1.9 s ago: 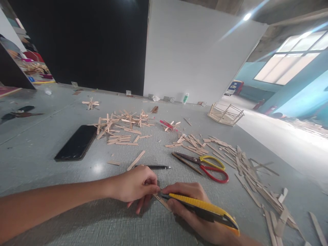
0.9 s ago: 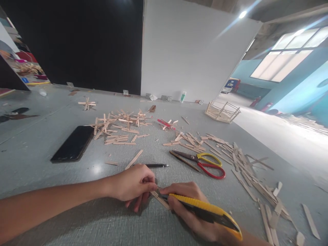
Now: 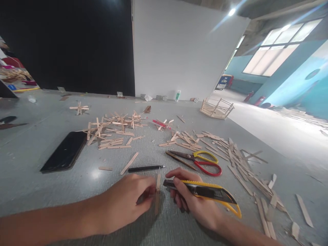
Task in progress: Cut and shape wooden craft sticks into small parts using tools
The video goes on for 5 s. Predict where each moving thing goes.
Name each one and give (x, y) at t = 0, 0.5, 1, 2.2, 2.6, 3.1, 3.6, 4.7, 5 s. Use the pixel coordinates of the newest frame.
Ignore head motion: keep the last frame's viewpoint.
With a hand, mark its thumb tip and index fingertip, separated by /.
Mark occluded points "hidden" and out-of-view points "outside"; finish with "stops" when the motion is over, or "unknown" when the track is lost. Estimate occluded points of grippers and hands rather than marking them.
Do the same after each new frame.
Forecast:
yellow and black utility knife: (202, 191) (203, 186) (205, 183) (199, 190) (199, 191) (198, 198) (204, 200) (203, 197) (205, 199)
wooden craft stick: (157, 193) (160, 193) (166, 188) (166, 189) (167, 190) (169, 190) (168, 191) (168, 190) (166, 188)
left hand: (153, 201)/(153, 205) (146, 229)/(160, 216) (156, 223)/(174, 200) (153, 211)/(174, 197) (154, 209)/(175, 196) (156, 221)/(174, 195) (156, 221)/(174, 195) (157, 221)/(174, 196) (152, 216)/(172, 192)
right hand: (172, 175)/(166, 180) (177, 169)/(172, 178) (177, 170)/(171, 179) (171, 179)/(172, 187) (168, 178)/(174, 188) (167, 177)/(172, 190) (169, 178)/(174, 194) (168, 177)/(175, 194) (171, 174)/(171, 182)

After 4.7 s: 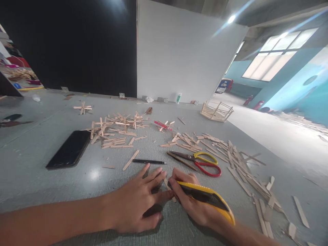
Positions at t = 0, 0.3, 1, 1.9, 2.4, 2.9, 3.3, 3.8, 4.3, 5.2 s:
yellow and black utility knife: (203, 195) (205, 198) (207, 148) (207, 144) stops
wooden craft stick: (170, 189) (167, 186) (167, 186) (156, 184) (152, 180) (148, 176) (155, 189) (159, 184) (159, 185) (165, 199)
slim pointed metal file: (182, 161) (182, 161) (182, 161) (191, 171) (187, 165) (182, 164) (175, 183) (167, 185) (166, 186) (177, 195)
left hand: (159, 218)/(175, 194) (154, 214)/(173, 190) (153, 209)/(173, 191) (151, 181)/(149, 187) (159, 163)/(149, 171) (151, 184)/(157, 166) (158, 187)/(145, 193) (158, 185)/(148, 192) (158, 182)/(146, 191) (157, 194)/(151, 208)
right hand: (170, 176)/(177, 192) (173, 173)/(173, 181) (212, 155)/(213, 158) (191, 153)/(188, 158) (184, 160)/(185, 163) (178, 165)/(181, 164) (177, 187)/(169, 181) (176, 193)/(166, 181) (176, 195)/(164, 181) (190, 210)/(176, 200)

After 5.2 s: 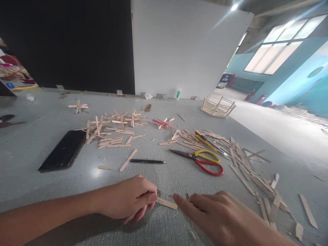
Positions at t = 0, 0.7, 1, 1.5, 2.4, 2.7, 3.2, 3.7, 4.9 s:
wooden craft stick: (164, 202) (160, 199) (161, 200) (159, 200) (161, 203) (157, 200) (164, 175) (170, 197) (158, 191)
slim pointed metal file: (177, 197) hidden hidden hidden hidden hidden (169, 187) (176, 209) (178, 189)
left hand: (156, 196)/(149, 212) (156, 197)/(147, 210) (157, 200)/(147, 211) (156, 202)/(147, 212) (159, 203)/(147, 213) (156, 203)/(144, 211) (152, 185)/(151, 197) (147, 223)/(158, 204) (154, 187)/(146, 198)
right hand: (190, 214)/(175, 203) (184, 210)/(170, 203) (187, 213)/(172, 207) (170, 215)/(174, 230) (185, 210)/(172, 211) (174, 216)/(174, 228) (187, 210)/(170, 187) (198, 228)/(181, 196) (192, 193)/(176, 183)

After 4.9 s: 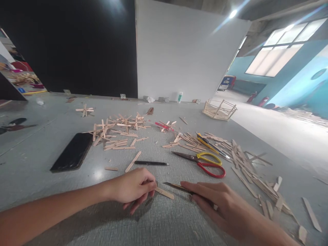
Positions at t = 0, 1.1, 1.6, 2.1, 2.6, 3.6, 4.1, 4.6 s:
slim pointed metal file: (182, 189) (175, 194) (174, 195) (175, 197) hidden hidden hidden hidden
right hand: (195, 193)/(179, 183) (194, 207)/(178, 194) (195, 210)/(177, 195) (191, 210)/(178, 201) (195, 205)/(172, 190) (185, 200)/(168, 188) (194, 203)/(170, 188) (184, 194)/(174, 197)

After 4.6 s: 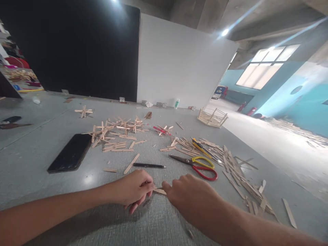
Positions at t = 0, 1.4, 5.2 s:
wooden craft stick: (158, 191) (156, 192) (170, 184)
left hand: (160, 188)/(148, 199) (159, 188)/(148, 198) (168, 194)/(158, 213)
right hand: (180, 196)/(171, 199) (171, 199)/(167, 203) (183, 207)/(165, 208)

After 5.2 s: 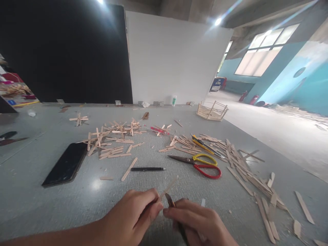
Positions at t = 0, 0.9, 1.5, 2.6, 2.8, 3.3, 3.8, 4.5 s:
wooden craft stick: (167, 189) (156, 183) (156, 189) (153, 180) (153, 179) (154, 178) stops
slim pointed metal file: (174, 210) (163, 192) hidden hidden hidden hidden hidden hidden
left hand: (164, 201)/(156, 222) (157, 189)/(146, 198) (151, 182)/(144, 198) (156, 186)/(149, 199) (156, 186)/(148, 199) (153, 189)/(149, 195) (153, 192)/(152, 190) (153, 188)/(149, 194)
right hand: (182, 213)/(163, 216) (181, 207)/(164, 188) (187, 210)/(166, 191) (173, 204)/(157, 188) (178, 193)/(161, 184) (175, 187)/(158, 180) (163, 190)/(156, 188) (164, 198)/(154, 183)

